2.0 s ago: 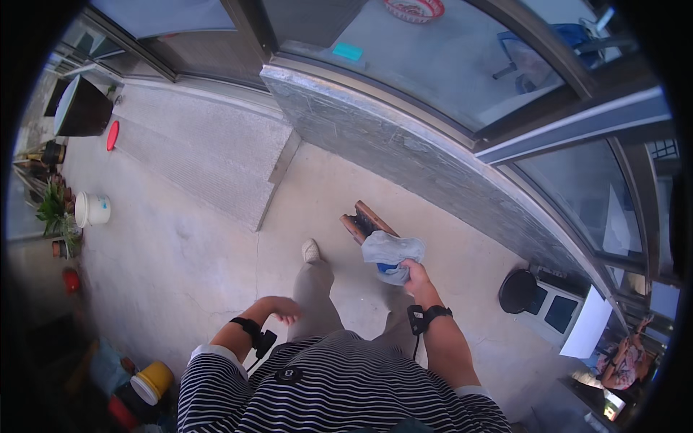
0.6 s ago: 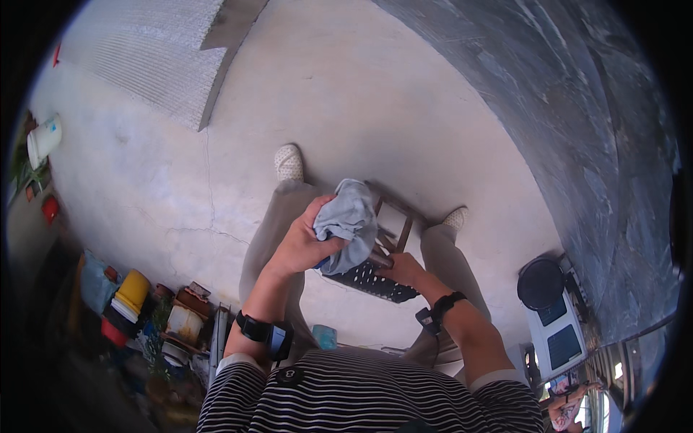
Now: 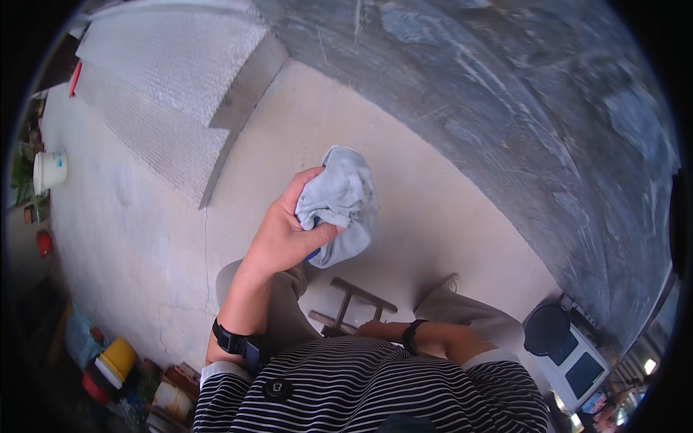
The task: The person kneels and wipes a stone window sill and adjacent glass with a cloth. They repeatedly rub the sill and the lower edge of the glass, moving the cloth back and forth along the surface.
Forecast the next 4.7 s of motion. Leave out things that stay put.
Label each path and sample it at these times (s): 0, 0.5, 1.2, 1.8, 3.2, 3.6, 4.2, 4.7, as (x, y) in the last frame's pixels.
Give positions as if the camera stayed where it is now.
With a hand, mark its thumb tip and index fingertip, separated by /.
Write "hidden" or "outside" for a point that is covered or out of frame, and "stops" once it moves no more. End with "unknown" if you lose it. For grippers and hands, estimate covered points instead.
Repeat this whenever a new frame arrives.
grey and blue cloth: (338, 206) (380, 236) (646, 285) hidden hidden hidden hidden hidden
wooden folding stool with black seat: (352, 310) (367, 340) hidden hidden hidden hidden hidden hidden
left hand: (338, 229)/(330, 173) (388, 234)/(383, 193) (480, 277)/(490, 247) (470, 202)/(476, 188) (473, 232)/(477, 214) (474, 250)/(479, 232) (476, 245)/(482, 229) (471, 261)/(478, 244)
right hand: (355, 347)/(358, 342) (391, 270)/(415, 209) (644, 279)/(655, 294) unknown

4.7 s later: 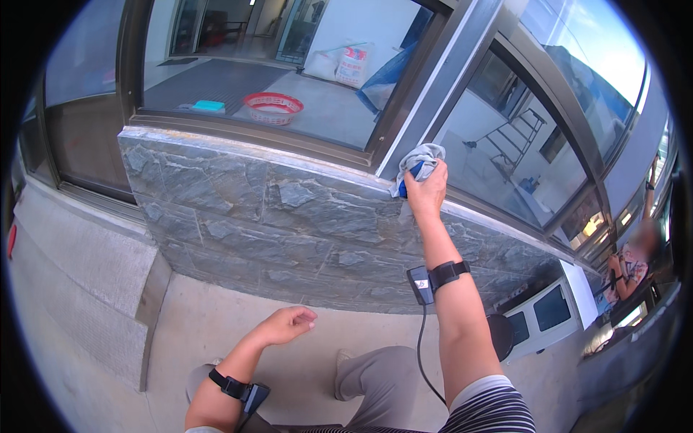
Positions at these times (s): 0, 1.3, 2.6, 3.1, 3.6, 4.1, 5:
grey and blue cloth: (418, 167) (413, 132) (393, 12) (316, 131) (286, 67) (419, 18) (323, 60)
left hand: (312, 326)/(314, 317) (299, 323)/(299, 313) (296, 349)/(297, 334) (299, 350)/(298, 335) (297, 352)/(293, 338) (285, 347)/(280, 333) (290, 348)/(285, 337)
right hand: (406, 174)/(433, 161) (420, 158)/(418, 131) (414, 35)/(398, 11) (331, 141)/(317, 132) (307, 93)/(288, 79) (422, 30)/(423, 13) (344, 71)/(329, 50)

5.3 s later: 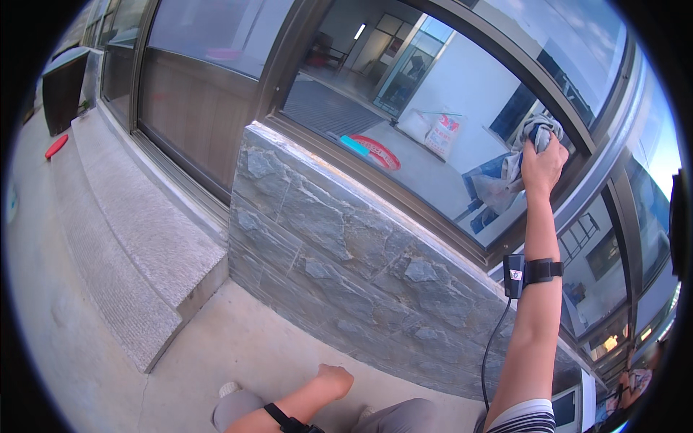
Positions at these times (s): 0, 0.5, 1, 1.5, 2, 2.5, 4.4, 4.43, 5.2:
grey and blue cloth: (536, 137) (429, 41) (342, 18) (319, 65) (325, 127) (304, 129) (482, 276) (487, 284) (510, 301)
left hand: (343, 394)/(342, 383) (341, 387)/(339, 376) (334, 364)/(333, 355) (329, 354)/(326, 344) (328, 354)/(326, 347) (331, 365)/(325, 352) (310, 374)/(305, 361) (311, 373)/(305, 360) (314, 372)/(311, 352)
right hand: (528, 138)/(548, 128) (425, 36)/(435, 28) (330, 23)/(328, 13) (343, 80)/(329, 70) (342, 137)/(321, 123) (318, 136)/(301, 124) (486, 281)/(490, 259) (495, 290)/(500, 270) (519, 306)/(519, 291)

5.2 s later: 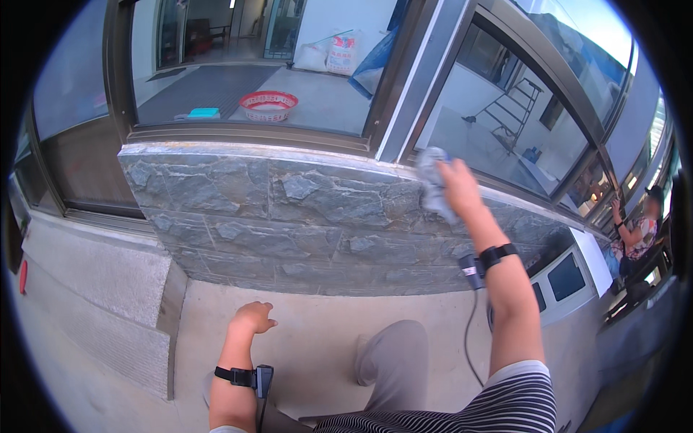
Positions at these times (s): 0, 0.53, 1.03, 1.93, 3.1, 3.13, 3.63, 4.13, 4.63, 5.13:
grey and blue cloth: (434, 179) (417, 168) (498, 189) (484, 38) (436, 151) (436, 151) (482, 86) (514, 79) (469, 166) (451, 99)
left hand: (276, 325)/(269, 308) (279, 326)/(272, 312) (281, 327)/(274, 314) (274, 324)/(266, 311) (284, 328)/(277, 315) (284, 327)/(277, 315) (286, 327)/(279, 312) (282, 328)/(275, 313) (288, 330)/(281, 318) (288, 327)/(281, 313)
right hand: (447, 180)/(440, 165) (427, 178)/(419, 157) (499, 195)/(500, 180) (493, 40)/(498, 16) (447, 168)/(437, 148) (450, 165)/(440, 144) (486, 106)/(490, 88) (519, 87)/(531, 73) (475, 172)/(479, 153) (456, 115)/(457, 95)

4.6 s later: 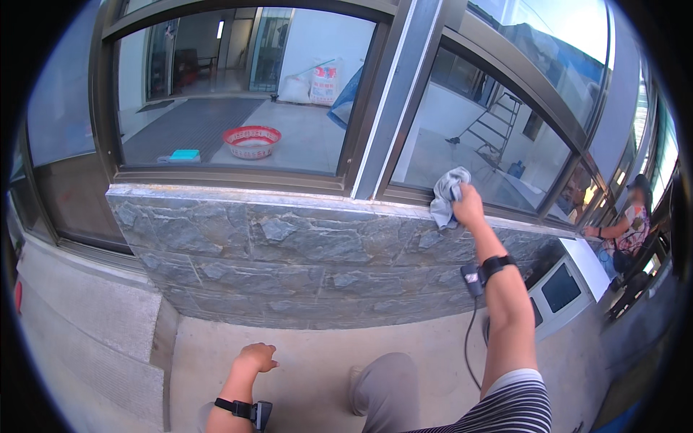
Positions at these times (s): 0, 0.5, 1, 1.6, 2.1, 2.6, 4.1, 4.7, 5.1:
grey and blue cloth: (449, 193) (425, 127) (421, 124) (392, 209) (314, 205) (186, 199) (175, 215) (169, 218) (339, 248)
left hand: (278, 365)/(271, 353) (278, 363)/(271, 349) (270, 365)/(263, 350) (271, 364)/(263, 353) (278, 365)/(270, 355) (270, 355)/(260, 342) (190, 226)/(167, 216) (185, 226)/(164, 217) (338, 264)/(343, 246)
right hand: (456, 198)/(459, 179) (431, 143)/(431, 123) (428, 129)/(439, 104) (403, 204)/(400, 188) (325, 218)/(309, 195) (196, 225)/(182, 219) (392, 386)/(394, 369) (405, 395)/(409, 379) (408, 395)/(412, 380)

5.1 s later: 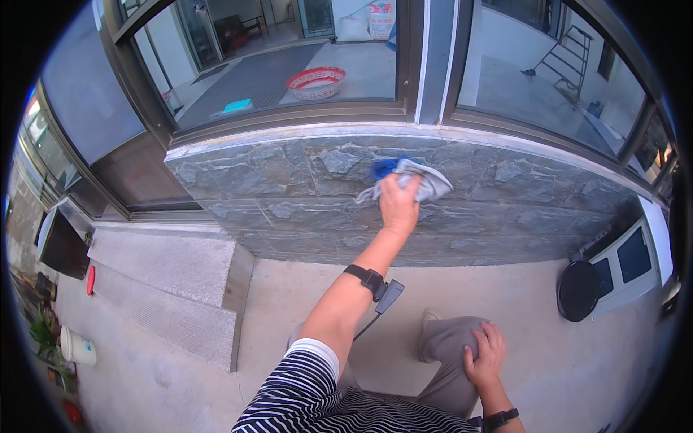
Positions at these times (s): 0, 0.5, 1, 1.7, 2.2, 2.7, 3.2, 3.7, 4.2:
grey and blue cloth: (409, 180) (316, 153) (451, 200) (349, 205) (285, 201) (364, 212) (207, 218) (308, 209) (186, 205)
left hand: (409, 197)/(413, 177) (331, 168)/(313, 148) (446, 209)/(454, 206) (342, 216)/(353, 212) (300, 199)/(281, 199) (351, 214)/(341, 197) (210, 213)/(198, 218) (313, 224)/(302, 207) (196, 200)/(185, 202)
right hand: (468, 348)/(476, 333) (471, 349)/(479, 334) (468, 350)/(477, 336) (468, 352)/(477, 337) (474, 350)/(481, 336) (455, 345)/(458, 329) (469, 344)/(475, 327) (456, 338)/(461, 322) (460, 337)/(468, 317)

